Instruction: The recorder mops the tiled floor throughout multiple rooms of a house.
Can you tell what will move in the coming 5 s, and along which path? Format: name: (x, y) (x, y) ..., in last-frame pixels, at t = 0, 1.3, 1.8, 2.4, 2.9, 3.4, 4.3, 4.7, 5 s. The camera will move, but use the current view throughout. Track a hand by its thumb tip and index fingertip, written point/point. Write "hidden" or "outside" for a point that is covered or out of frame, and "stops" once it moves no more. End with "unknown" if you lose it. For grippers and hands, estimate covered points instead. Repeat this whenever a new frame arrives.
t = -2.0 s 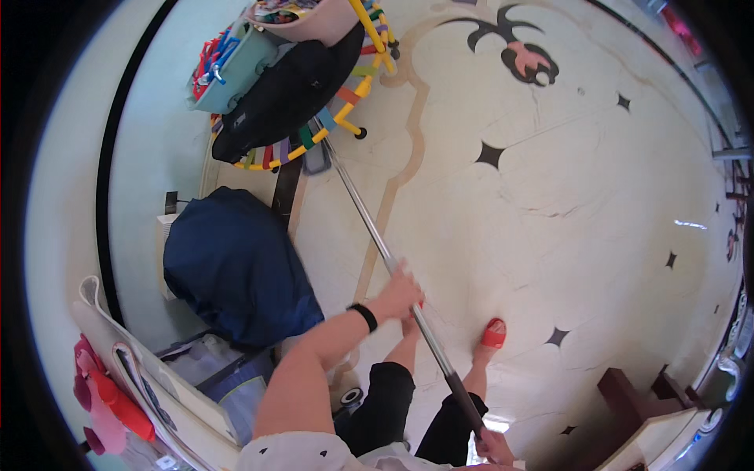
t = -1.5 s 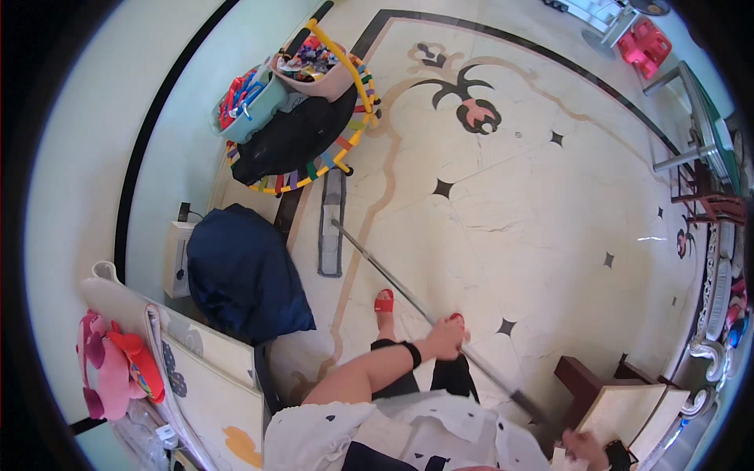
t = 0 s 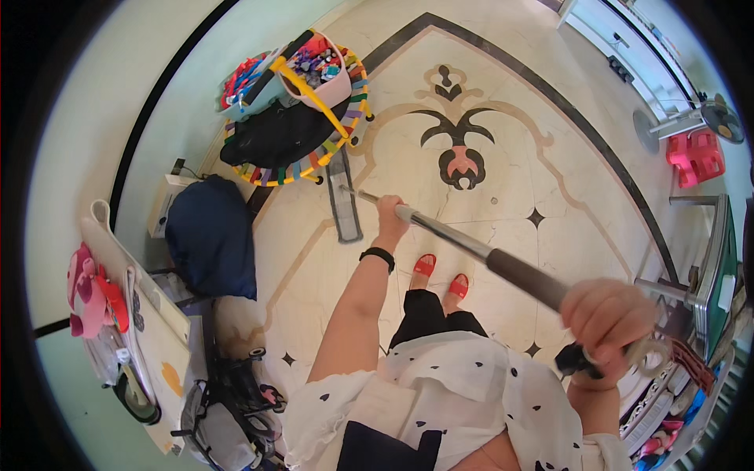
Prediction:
flat mop with metal handle: (412, 215) (395, 182) (501, 227) (540, 230) (603, 232) (609, 182) (612, 116) (619, 62) (616, 20)
left hand: (403, 210)/(399, 211) (390, 187)/(388, 186) (485, 234)/(489, 232) (501, 232)/(505, 229) (535, 223)/(539, 221) (552, 197)/(554, 193) (589, 152)/(585, 149) (595, 102)/(591, 100) (598, 63)/(593, 60)
right hand: (601, 347)/(606, 341) (565, 257)/(565, 271) (697, 380)/(689, 387) (668, 443)/(671, 431) (712, 321)/(704, 329) (718, 209)/(715, 221) (672, 59)/(678, 65) unknown

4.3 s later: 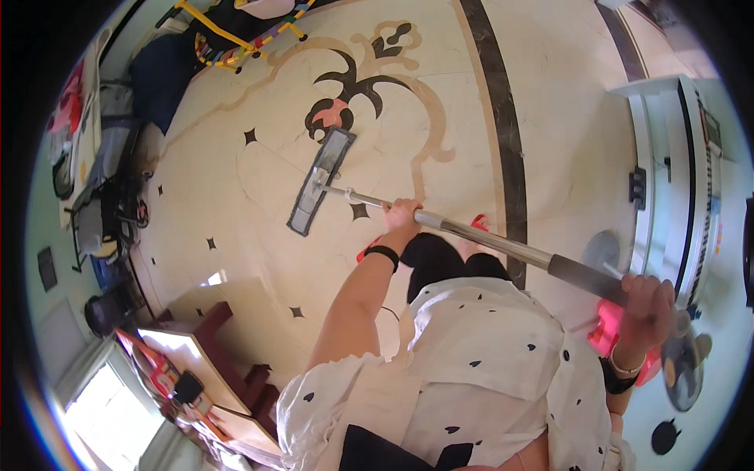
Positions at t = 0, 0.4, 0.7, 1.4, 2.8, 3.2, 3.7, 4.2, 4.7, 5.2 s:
flat mop with metal handle: (434, 221) (496, 170) (549, 88) outside (166, 119) (178, 299) (168, 304) (60, 234) (167, 270) (376, 336)
left hand: (423, 224)/(423, 217) (462, 186)/(459, 178) (499, 144)/(493, 135) outside (336, 140)/(324, 131) (252, 259)/(247, 259) (236, 252)/(236, 264) (205, 137)/(202, 150) (232, 202)/(232, 208) (387, 263)/(389, 264)

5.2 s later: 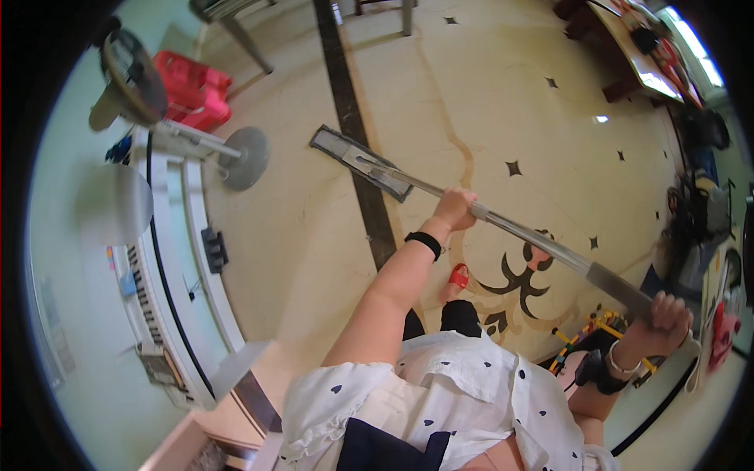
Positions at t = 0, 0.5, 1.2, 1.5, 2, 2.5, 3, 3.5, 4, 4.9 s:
flat mop with metal handle: (485, 214) (338, 247) (347, 329) (435, 315) (558, 340) (526, 383) (518, 436) outside outside outside
left hand: (474, 211)/(472, 210) (354, 233)/(349, 237) (357, 301)/(351, 296) (406, 299)/(403, 296) (533, 317)/(538, 309) (506, 352)/(515, 345) (502, 407)/(507, 407) (453, 457)/(453, 458) (437, 467)/(439, 469) (457, 447)/(456, 448)
right hand: (686, 315)/(673, 330) (589, 199)/(592, 211) (569, 342)/(546, 324) (639, 333)/(636, 326) unknown

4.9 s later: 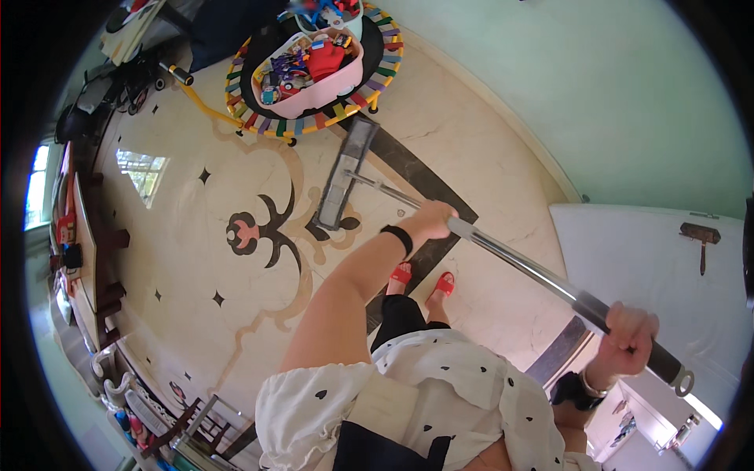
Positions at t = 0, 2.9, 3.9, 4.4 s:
flat mop with metal handle: (465, 230) (559, 67) (572, 61) (567, 119)
left hand: (449, 229)/(454, 226) (509, 89)/(508, 88) (532, 92)/(531, 89) (549, 113)/(552, 108)
right hand: (644, 328)/(638, 344) (708, 130)/(705, 146) unknown

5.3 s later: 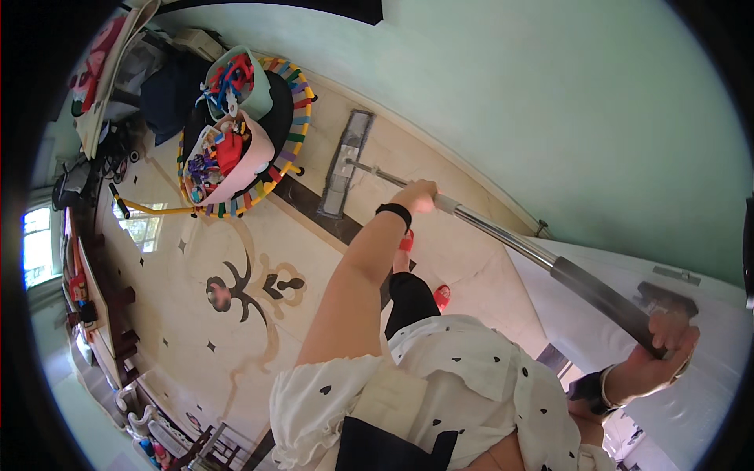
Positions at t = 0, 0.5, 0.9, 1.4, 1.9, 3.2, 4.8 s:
flat mop with metal handle: (449, 205) (520, 310) (486, 288) (490, 289) (502, 367) (497, 299) (501, 214)
left hand: (431, 206)/(434, 204) (494, 294)/(496, 291) (455, 263)/(460, 259) (465, 274)/(465, 272) (482, 349)/(481, 349) (483, 290)/(478, 288) (483, 207)/(485, 206)
right hand: (695, 332)/(676, 350) (666, 462)/outside (636, 466)/(632, 467) (633, 453)/(619, 461) outside unknown

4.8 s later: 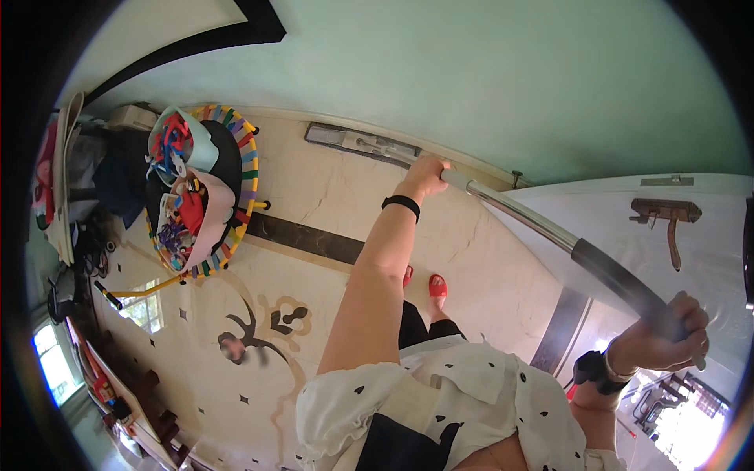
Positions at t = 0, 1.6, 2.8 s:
flat mop with metal handle: (462, 180) (392, 303) (274, 311)
left hand: (447, 178)/(449, 176) (396, 260)/(388, 267) (298, 271)/(295, 277)

